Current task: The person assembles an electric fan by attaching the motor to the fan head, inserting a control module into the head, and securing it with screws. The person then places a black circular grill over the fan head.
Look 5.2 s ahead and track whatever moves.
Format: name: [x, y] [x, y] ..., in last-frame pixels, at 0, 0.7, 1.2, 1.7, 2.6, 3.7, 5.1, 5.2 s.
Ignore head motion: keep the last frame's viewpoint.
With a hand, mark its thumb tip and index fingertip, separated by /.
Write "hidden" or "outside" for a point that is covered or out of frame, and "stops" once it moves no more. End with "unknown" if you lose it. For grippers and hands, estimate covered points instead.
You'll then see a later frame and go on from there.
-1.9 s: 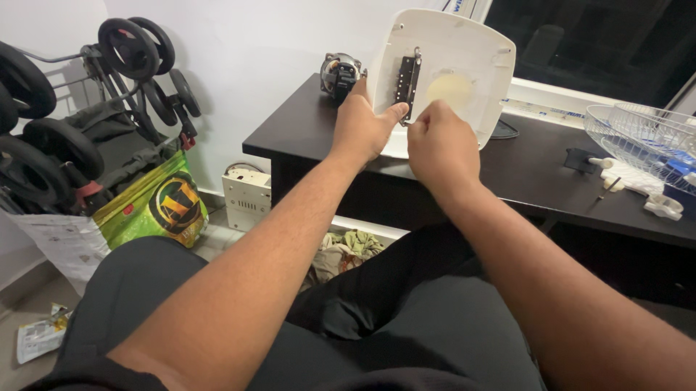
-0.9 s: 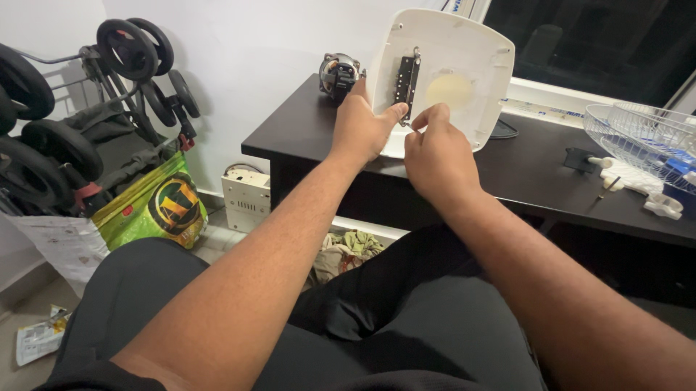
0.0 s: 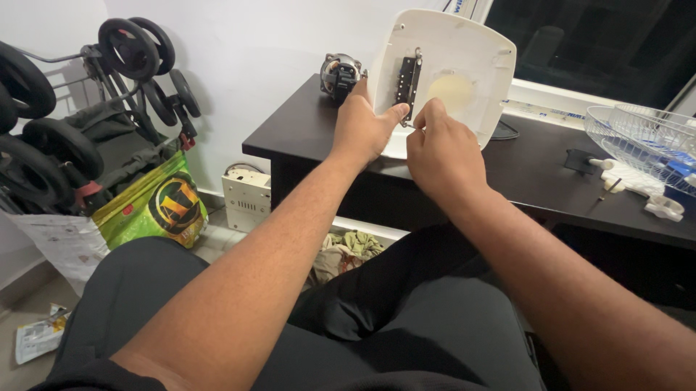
left hand: [405, 108]/[388, 93] [405, 106]/[385, 89] [405, 107]/[392, 109] [406, 106]/[391, 97] [410, 109]/[388, 108] [407, 110]/[394, 108] [408, 110]/[385, 86] [406, 109]/[386, 88]

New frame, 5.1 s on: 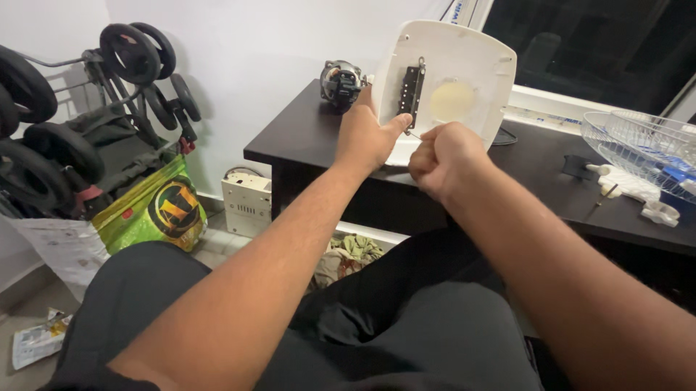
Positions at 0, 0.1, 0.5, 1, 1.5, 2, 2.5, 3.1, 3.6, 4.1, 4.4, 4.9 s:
left hand: [409, 117]/[387, 94] [408, 116]/[388, 96] [408, 118]/[393, 114] [409, 118]/[395, 116] [408, 118]/[392, 118] [407, 121]/[390, 118] [402, 118]/[386, 109] [405, 121]/[392, 110] [404, 120]/[386, 97] [404, 127]/[391, 117] [398, 131]/[389, 117] [392, 128]/[382, 122]
right hand: [428, 139]/[437, 136] [429, 135]/[432, 136] [420, 133]/[425, 133] [416, 133]/[425, 135] [417, 132]/[423, 133] [420, 133]/[416, 136] [422, 125]/[425, 133] [416, 142]/[410, 148] [413, 141]/[414, 138] [415, 131]/[414, 139] [421, 133]/[419, 134] [420, 136]/[417, 135]

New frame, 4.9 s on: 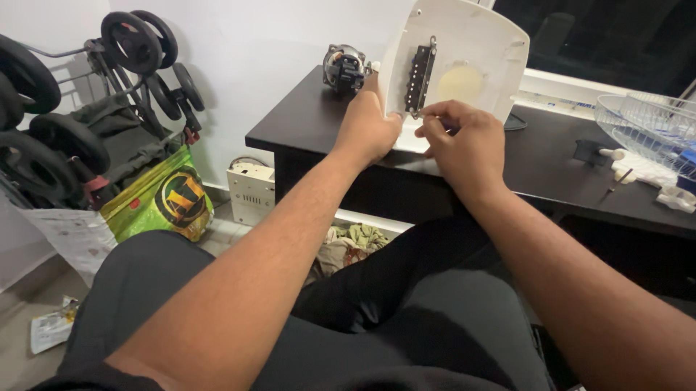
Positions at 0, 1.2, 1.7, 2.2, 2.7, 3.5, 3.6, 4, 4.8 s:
small dark-handled screwdriver: [437, 122] [449, 108] [444, 115] [437, 121] [451, 115] [448, 115] [449, 115] [445, 123] [445, 122]
left hand: [397, 113]/[387, 106] [415, 106]/[403, 88] [413, 109]/[401, 98] [415, 109]/[398, 116] [414, 110]/[398, 121] [415, 108]/[398, 114] [412, 110]/[395, 118] [413, 110]/[393, 127] [414, 109]/[398, 117]
right hand: [427, 120]/[424, 120] [455, 105]/[439, 106] [448, 113]/[436, 110] [435, 118]/[429, 125] [447, 112]/[439, 116] [443, 113]/[438, 117] [442, 113]/[437, 117] [439, 120]/[442, 122] [441, 117]/[435, 128]

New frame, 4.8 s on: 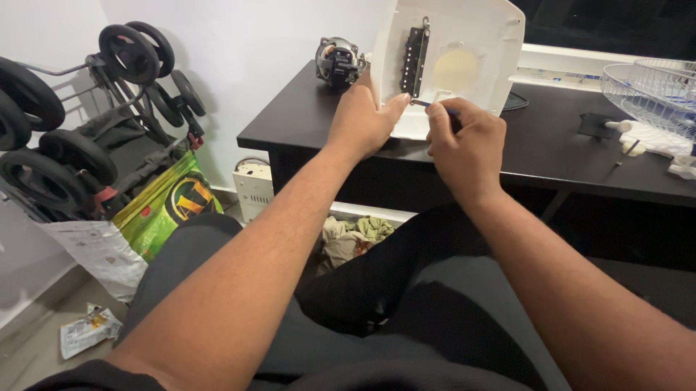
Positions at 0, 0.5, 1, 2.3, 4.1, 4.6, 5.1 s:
small dark-handled screwdriver: [437, 109] [437, 109] [434, 100] [434, 105] [458, 91] [473, 84] [489, 79]
left hand: [406, 98]/[391, 106] [408, 96]/[392, 107] [406, 98]/[390, 112] [406, 100]/[389, 120] outside outside/[416, 12] outside/[404, 6]
right hand: [432, 104]/[427, 115] [433, 105]/[427, 114] [429, 97]/[424, 109] [447, 108]/[434, 102] [465, 101]/[450, 111] [474, 97]/[458, 99] [487, 92]/[471, 93]

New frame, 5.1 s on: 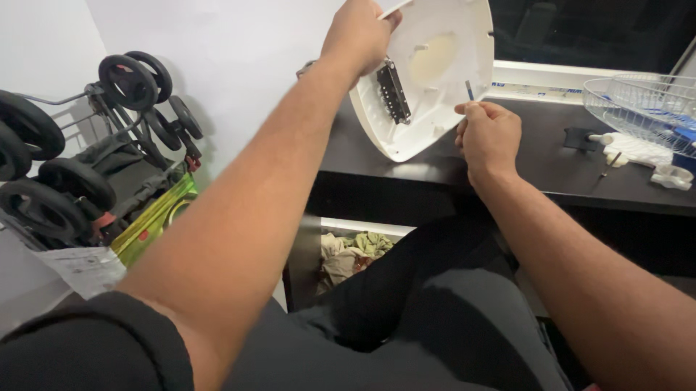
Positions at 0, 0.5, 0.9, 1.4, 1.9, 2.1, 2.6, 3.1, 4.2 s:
white fan body with motor and switch module: [424, 71] [420, 59] [420, 54] stops
small dark-handled screwdriver: [471, 96] [468, 98] [462, 97] [421, 112] [419, 113] [419, 114] [419, 115] [419, 114] [412, 112]
left hand: [401, 14]/[386, 32] [380, 51]/[380, 58] [380, 90]/[384, 86] [385, 108]/[384, 118] [386, 113]/[385, 122] [388, 111]/[385, 120] [389, 109]/[384, 123] [388, 110]/[384, 120] [386, 115]/[382, 111]
right hand: [470, 108]/[454, 109] [468, 107]/[454, 110] [461, 105]/[461, 106] [421, 116]/[423, 122] [418, 114]/[422, 121] [417, 116]/[422, 123] [418, 116]/[422, 123] [417, 117]/[421, 125] [421, 106]/[411, 117]

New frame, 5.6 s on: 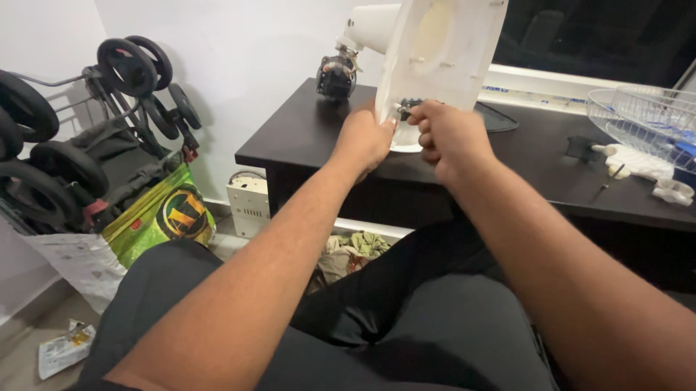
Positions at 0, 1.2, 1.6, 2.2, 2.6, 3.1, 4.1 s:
white fan body with motor and switch module: [433, 58] [431, 58] [431, 62] [431, 62] [432, 61] [432, 62] [431, 72]
left hand: [393, 120]/[387, 124] [389, 120]/[390, 108] [389, 121]/[385, 123] [389, 121]/[386, 123] [389, 120]/[385, 124] [390, 121]/[386, 121] [389, 123]/[385, 127]
right hand: [418, 110]/[420, 120] [405, 126]/[410, 120] [411, 120]/[409, 121] [410, 115]/[409, 115] [406, 123]/[411, 119] [416, 110]/[415, 114] [405, 124]/[408, 115]

